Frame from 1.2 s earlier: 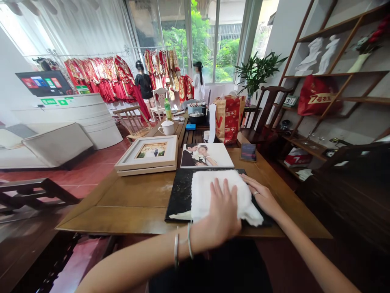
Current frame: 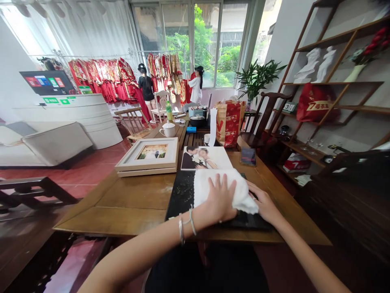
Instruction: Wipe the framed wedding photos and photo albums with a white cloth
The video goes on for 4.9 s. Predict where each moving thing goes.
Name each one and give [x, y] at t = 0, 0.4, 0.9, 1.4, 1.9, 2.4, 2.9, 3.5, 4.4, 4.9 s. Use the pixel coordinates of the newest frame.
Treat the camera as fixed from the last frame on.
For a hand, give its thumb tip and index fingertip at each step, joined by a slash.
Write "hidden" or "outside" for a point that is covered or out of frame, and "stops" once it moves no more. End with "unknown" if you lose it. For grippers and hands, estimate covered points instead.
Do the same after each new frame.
white cleaning cloth: [222, 191] [225, 213] [222, 183] [226, 227] [219, 198] [215, 188] [224, 222] [216, 195] [213, 213] [202, 183]
left hand: [236, 211]/[235, 183] [239, 246]/[243, 205] [232, 202]/[236, 179] [238, 261]/[244, 213] [232, 222]/[235, 190] [224, 207]/[229, 180] [237, 252]/[242, 209] [228, 219]/[230, 187] [223, 244]/[230, 203] [211, 201]/[214, 179]

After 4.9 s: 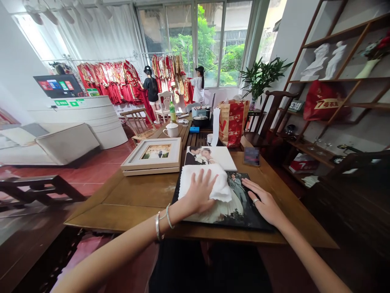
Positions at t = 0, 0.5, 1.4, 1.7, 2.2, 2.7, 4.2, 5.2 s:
white cleaning cloth: [204, 182] [201, 207] [192, 203] [192, 181] [191, 213] [194, 184] [205, 187] [216, 184]
left hand: [213, 200]/[216, 178] [203, 229]/[218, 199] [188, 224]/[205, 202] [193, 196]/[204, 182] [186, 238]/[206, 214] [197, 201]/[206, 188] [206, 204]/[216, 191] [220, 202]/[228, 189]

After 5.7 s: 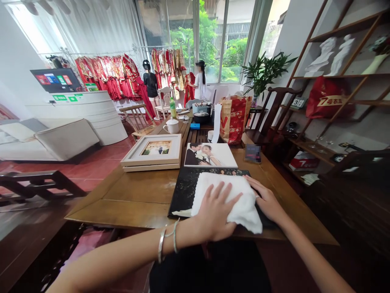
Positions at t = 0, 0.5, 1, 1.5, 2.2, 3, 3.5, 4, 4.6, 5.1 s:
white cleaning cloth: [225, 199] [239, 223] [221, 179] [226, 203] [227, 207] [242, 226] [220, 182] [220, 198] [223, 217] [210, 172]
left hand: [238, 224]/[242, 195] [258, 251]/[253, 210] [231, 197]/[237, 175] [231, 226]/[245, 196] [239, 234]/[246, 198] [262, 262]/[255, 209] [226, 200]/[236, 179] [222, 221]/[238, 195] [217, 241]/[245, 213] [215, 187]/[220, 175]

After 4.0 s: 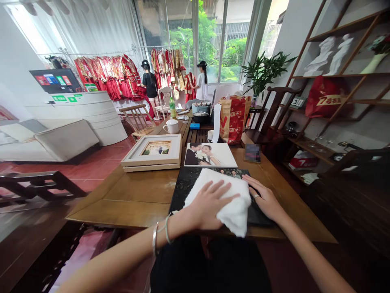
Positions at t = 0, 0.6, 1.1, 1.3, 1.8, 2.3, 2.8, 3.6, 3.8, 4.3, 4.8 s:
white cleaning cloth: [219, 198] [222, 217] [210, 172] [214, 183] [200, 176] [198, 205] [197, 174] [196, 212] [199, 185] [198, 183] [204, 191]
left hand: [222, 221]/[237, 195] [217, 241]/[244, 213] [214, 187]/[219, 175] [217, 201]/[228, 185] [205, 191]/[212, 178] [198, 227]/[216, 203] [200, 187]/[208, 173] [191, 235]/[213, 210] [201, 200]/[208, 185] [201, 198]/[209, 183] [202, 209]/[216, 189]

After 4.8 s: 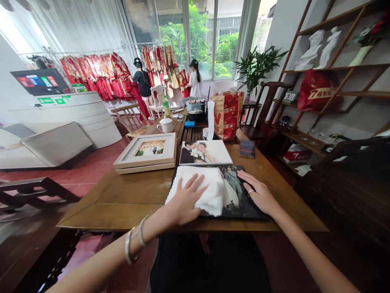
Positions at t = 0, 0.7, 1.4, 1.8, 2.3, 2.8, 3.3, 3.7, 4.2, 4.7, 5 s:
white cleaning cloth: [197, 190] [208, 208] [209, 208] [210, 181] [221, 216] [213, 173] [231, 213] [217, 176] [218, 163] [223, 212] [214, 178]
left hand: [195, 208]/[209, 187] [211, 233]/[224, 199] [209, 232]/[227, 199] [215, 199]/[223, 177] [225, 245]/[241, 207] [223, 189]/[225, 170] [249, 238]/[244, 199] [229, 192]/[230, 171] [226, 176]/[232, 165] [233, 233]/[238, 199] [226, 196]/[225, 172]

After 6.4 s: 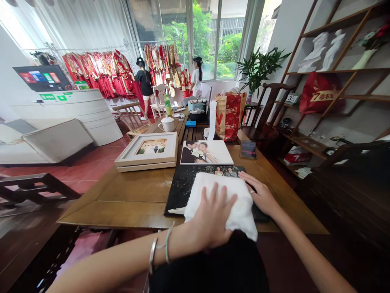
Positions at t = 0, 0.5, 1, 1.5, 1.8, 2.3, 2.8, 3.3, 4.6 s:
white cleaning cloth: [221, 203] [213, 186] [206, 170] [207, 203] [193, 169] [193, 212] [187, 179] [194, 188] [220, 198]
left hand: [235, 230]/[237, 196] [221, 207]/[226, 187] [214, 186]/[215, 173] [212, 229]/[221, 202] [199, 181]/[203, 170] [187, 234]/[207, 208] [192, 194]/[195, 185] [195, 206]/[204, 190] [233, 222]/[235, 191]

